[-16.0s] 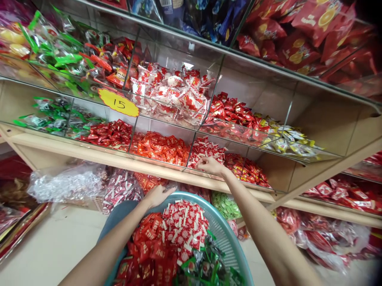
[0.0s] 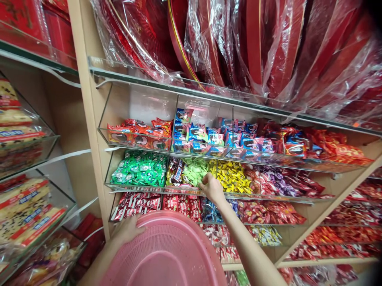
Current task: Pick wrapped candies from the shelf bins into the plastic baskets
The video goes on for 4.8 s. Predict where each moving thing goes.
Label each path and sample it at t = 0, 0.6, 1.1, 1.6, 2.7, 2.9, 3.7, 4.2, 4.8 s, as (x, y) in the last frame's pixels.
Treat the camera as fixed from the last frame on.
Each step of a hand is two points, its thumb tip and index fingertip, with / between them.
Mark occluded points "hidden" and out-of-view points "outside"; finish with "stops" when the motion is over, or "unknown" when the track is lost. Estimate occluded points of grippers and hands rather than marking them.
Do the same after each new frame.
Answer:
pink plastic basket: (162, 258) (160, 277) (161, 281) (162, 268) (161, 274) (160, 276) (160, 275) (158, 270) (161, 263)
light green wrapped candy: (201, 184) (198, 191) (166, 249) stops
light green wrapped candy: hidden hidden hidden hidden (209, 181) hidden hidden hidden (167, 248)
right hand: (202, 183)/(204, 183) (202, 197)/(208, 192) (168, 255)/(166, 247) (170, 235)/(168, 231) (211, 183)/(208, 181) (187, 219)/(183, 219) (167, 245)/(166, 246) (163, 245)/(164, 246) (203, 179)/(200, 178)

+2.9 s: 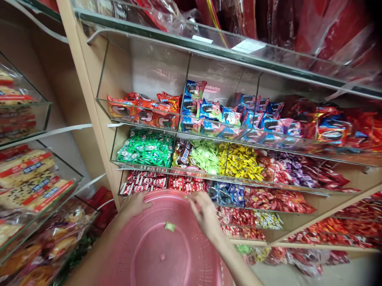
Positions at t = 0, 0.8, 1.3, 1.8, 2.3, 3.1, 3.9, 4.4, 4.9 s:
pink plastic basket: (164, 243) (164, 242) (162, 239) (164, 233) (165, 233) (165, 240) (164, 241) (169, 250) (191, 250)
light green wrapped candy: hidden hidden hidden hidden (208, 165) (206, 178) hidden hidden hidden
left hand: (152, 202)/(148, 197) (152, 202)/(148, 196) (151, 201)/(148, 195) (150, 201)/(148, 195) (151, 201)/(148, 195) (152, 202)/(148, 195) (152, 202)/(147, 196) (161, 211)/(158, 204) (180, 209)/(175, 200)
right hand: (192, 200)/(187, 199) (170, 219)/(170, 219) (167, 219)/(168, 220) (210, 162)/(208, 160) (209, 164)/(208, 161) (209, 187)/(206, 179) (163, 217)/(161, 218) (174, 227)/(169, 226) (189, 229)/(183, 228)

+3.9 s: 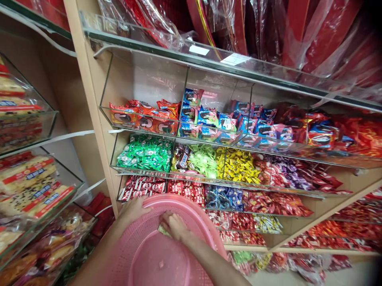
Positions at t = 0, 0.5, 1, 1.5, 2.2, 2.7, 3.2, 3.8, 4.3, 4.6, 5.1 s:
pink plastic basket: (164, 248) (169, 257) (191, 257) (199, 247) (202, 243) (202, 254) (199, 255) (199, 252) (200, 247) stops
light green wrapped candy: hidden hidden hidden hidden hidden hidden (203, 217) (199, 232) stops
left hand: (151, 207)/(147, 201) (160, 217)/(158, 209) (179, 214)/(175, 205) (183, 215)/(176, 211) (185, 212)/(176, 208) stops
right hand: (163, 222)/(160, 224) (174, 233)/(169, 232) (189, 235)/(183, 233) (193, 233)/(187, 233) (223, 173)/(219, 172) (217, 167)/(217, 170) (208, 218)/(205, 220) (201, 228)/(205, 229) (218, 174)/(215, 174) (215, 163)/(211, 162) (217, 163)/(212, 163)

